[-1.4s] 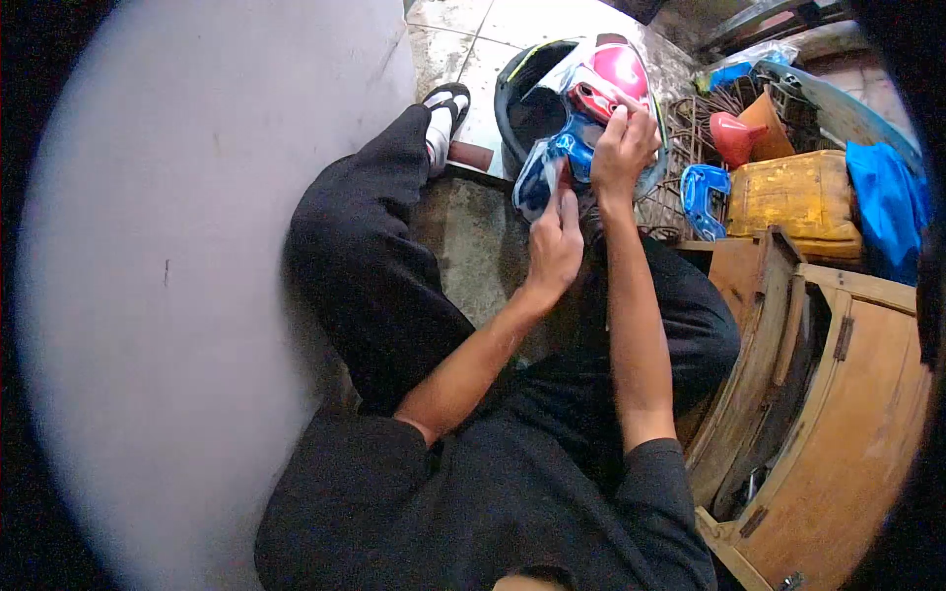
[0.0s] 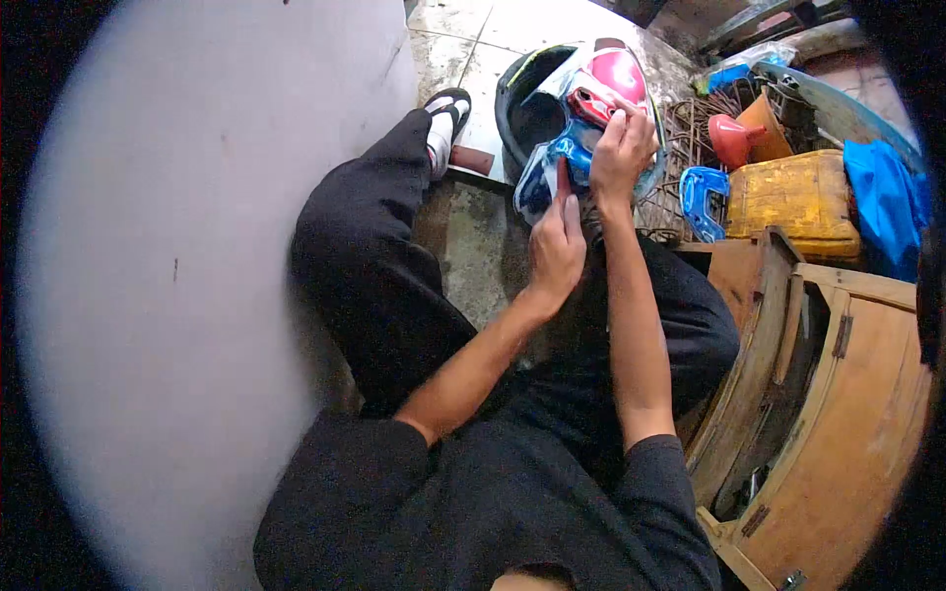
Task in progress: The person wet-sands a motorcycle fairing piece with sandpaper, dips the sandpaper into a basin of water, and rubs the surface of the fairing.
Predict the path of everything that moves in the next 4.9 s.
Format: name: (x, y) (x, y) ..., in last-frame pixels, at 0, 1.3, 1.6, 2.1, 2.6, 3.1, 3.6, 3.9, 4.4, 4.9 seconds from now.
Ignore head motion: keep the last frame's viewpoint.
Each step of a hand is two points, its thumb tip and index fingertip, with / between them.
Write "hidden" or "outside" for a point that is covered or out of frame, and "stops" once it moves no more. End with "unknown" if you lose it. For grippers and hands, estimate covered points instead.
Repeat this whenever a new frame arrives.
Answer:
folded brown sandpaper: (563, 177) (553, 168) (556, 169) (554, 172) (531, 164) (558, 173) (556, 161) (557, 161) (557, 158) (564, 175)
left hand: (572, 196)/(558, 161) (564, 184)/(540, 155) (565, 178)/(548, 155) (569, 193)/(560, 183) (543, 184)/(565, 186) (565, 188)/(553, 170) (563, 180)/(554, 157) (566, 181)/(550, 158) (564, 181)/(572, 176) (571, 189)/(545, 154)

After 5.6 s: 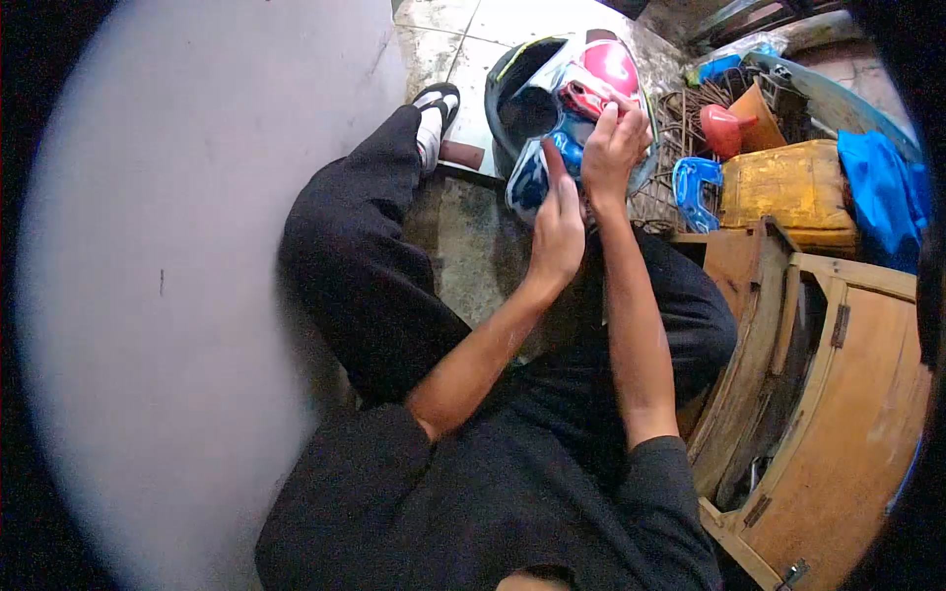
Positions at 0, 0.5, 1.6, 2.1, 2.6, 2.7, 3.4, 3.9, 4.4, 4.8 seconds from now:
folded brown sandpaper: (553, 158) (555, 149) (551, 149) (557, 182) (541, 160) (555, 167) (547, 156) (534, 151) (555, 183) (556, 179)
left hand: (564, 183)/(540, 150) (566, 178)/(547, 149) (558, 171)/(543, 150) (559, 202)/(550, 175) (539, 176)/(565, 204) (554, 187)/(576, 187) (547, 167)/(557, 170) (538, 166)/(555, 177) (560, 201)/(549, 173) (563, 197)/(551, 164)

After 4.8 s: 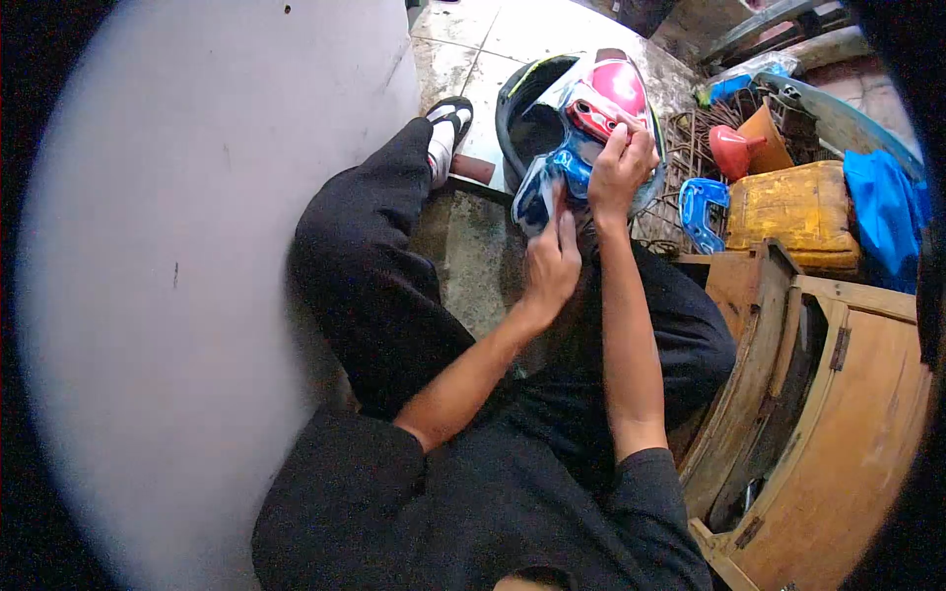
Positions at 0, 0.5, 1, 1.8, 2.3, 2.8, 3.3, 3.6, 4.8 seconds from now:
folded brown sandpaper: (560, 197) (561, 202) (550, 189) (540, 173) (542, 186) (549, 191) (537, 166) (546, 184) (543, 175)
left hand: (566, 214)/(557, 182) (569, 217)/(560, 191) (561, 206)/(547, 170) (546, 191)/(536, 166) (550, 201)/(540, 179) (554, 203)/(544, 188) (542, 177)/(550, 180) (547, 193)/(557, 202) (556, 196)/(542, 162)

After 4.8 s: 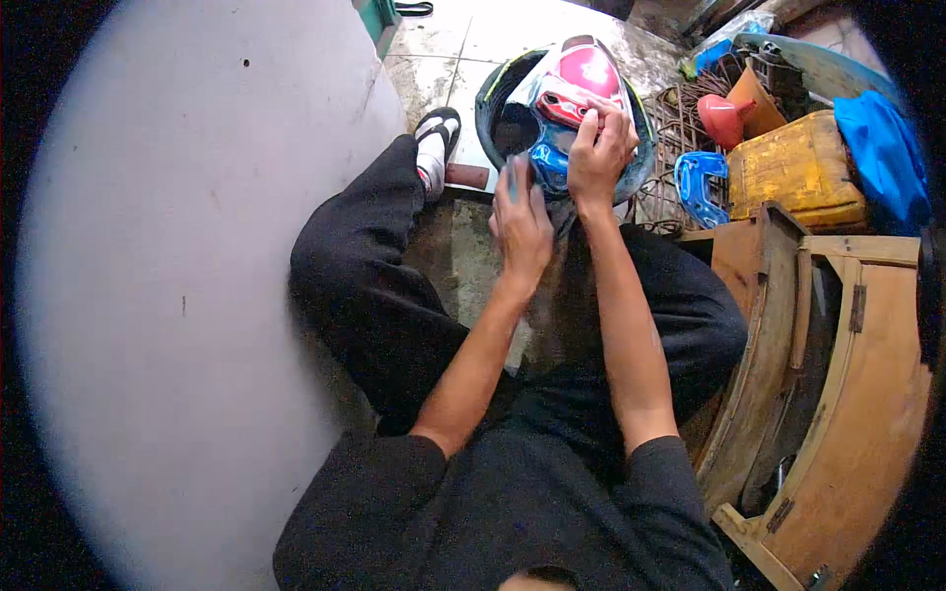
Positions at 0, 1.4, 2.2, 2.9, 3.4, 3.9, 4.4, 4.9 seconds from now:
folded brown sandpaper: (523, 171) (535, 175) (543, 182) (532, 169) (540, 185) (521, 156) (526, 171) (528, 166)
left hand: (539, 190)/(520, 159) (548, 194)/(530, 163) (554, 201)/(536, 171) (545, 189)/(518, 163) (551, 194)/(522, 162) (533, 179)/(497, 157) (542, 188)/(516, 159) (536, 185)/(518, 161)

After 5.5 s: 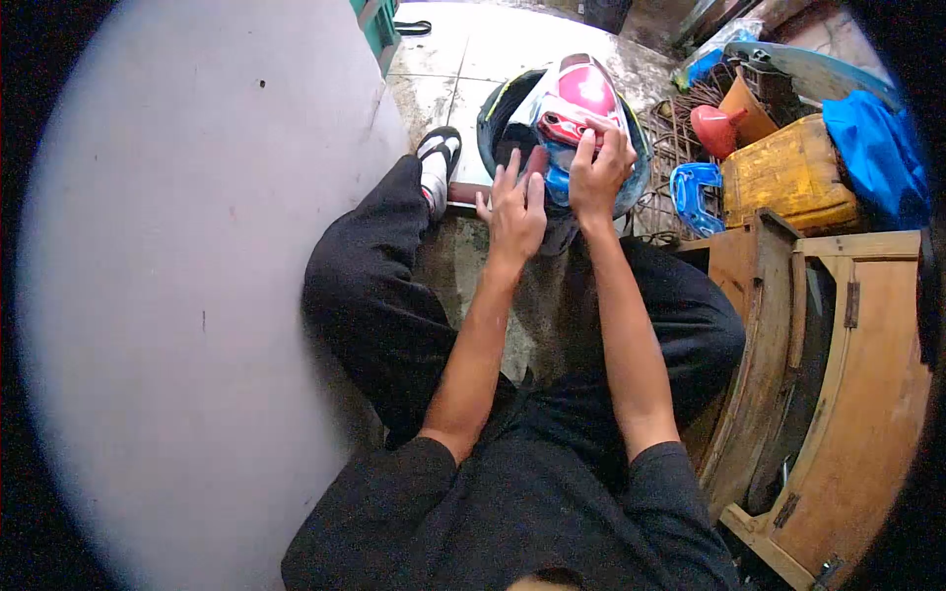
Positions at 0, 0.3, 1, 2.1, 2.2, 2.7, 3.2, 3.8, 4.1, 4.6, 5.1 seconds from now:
red and blue motorcycle fairing: (566, 148) (566, 149) (565, 148) (562, 147) (563, 147) (562, 147) (569, 145) (563, 144) (564, 144) (566, 151) (585, 125)
folded brown sandpaper: (537, 161) (537, 161) (534, 167) (533, 205) (524, 183) (520, 176) (527, 185) (547, 215) (521, 201) (515, 190) (502, 132)
left hand: (535, 178)/(530, 166) (535, 177)/(534, 164) (530, 180)/(534, 163) (540, 219)/(513, 197) (531, 198)/(507, 180) (532, 194)/(515, 175) (545, 199)/(503, 177) (560, 228)/(522, 200) (540, 216)/(515, 193) (523, 203)/(514, 190) (497, 143)/(498, 139)
right hand: (587, 133)/(589, 125) (589, 134)/(592, 125) (589, 134)/(592, 125) (589, 131)/(590, 122) (589, 134)/(591, 125) (587, 133)/(590, 124) (589, 134)/(594, 127) (589, 133)/(590, 123) (591, 132)/(597, 120) (621, 115)/(595, 121) (675, 118)/(642, 112)

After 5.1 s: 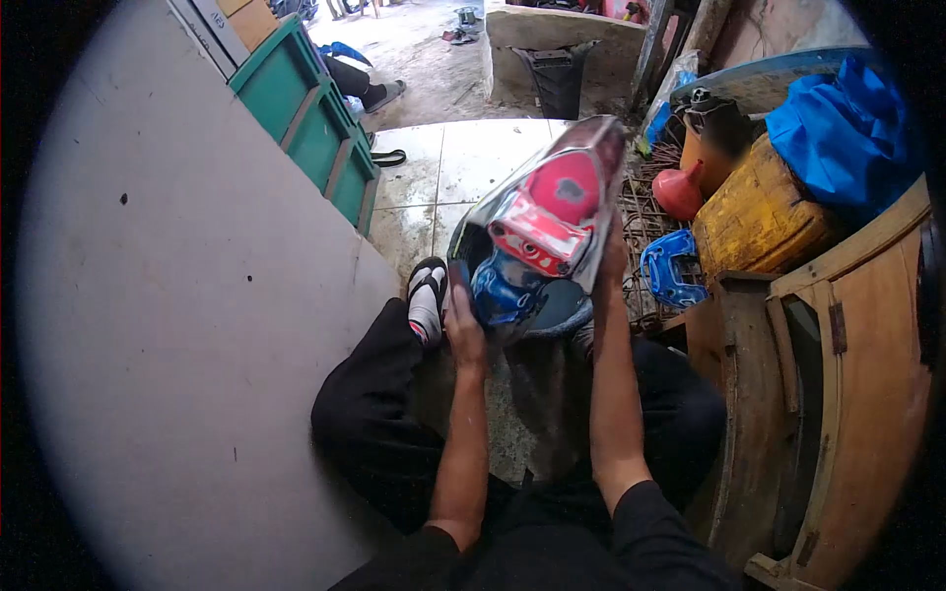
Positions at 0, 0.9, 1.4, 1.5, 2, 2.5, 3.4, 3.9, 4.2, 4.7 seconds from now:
red and blue motorcycle fairing: (532, 248) (528, 240) (496, 249) (486, 247) (524, 238) (560, 226) (559, 215) (561, 211) (574, 215) (544, 247)
folded brown sandpaper: (460, 273) hidden hidden hidden hidden (487, 234) hidden hidden (506, 244) (510, 277)
left hand: (454, 287)/(461, 277) (498, 265)/(508, 269) (504, 254)/(514, 255) (503, 254)/(514, 255) (490, 257)/(499, 257) (477, 228)/(488, 231) (479, 232)/(500, 227) (478, 239)/(497, 236) (495, 244)/(505, 235) (504, 282)/(511, 272)
right hand: (616, 212)/(587, 215) (556, 255)/(560, 275) (527, 279)/(545, 287) (518, 286)/(538, 276) (527, 264)/(536, 254) (604, 228)/(595, 223) (596, 234)/(590, 219) (623, 216)/(613, 201) (665, 187)/(643, 175) (589, 200)/(578, 200)

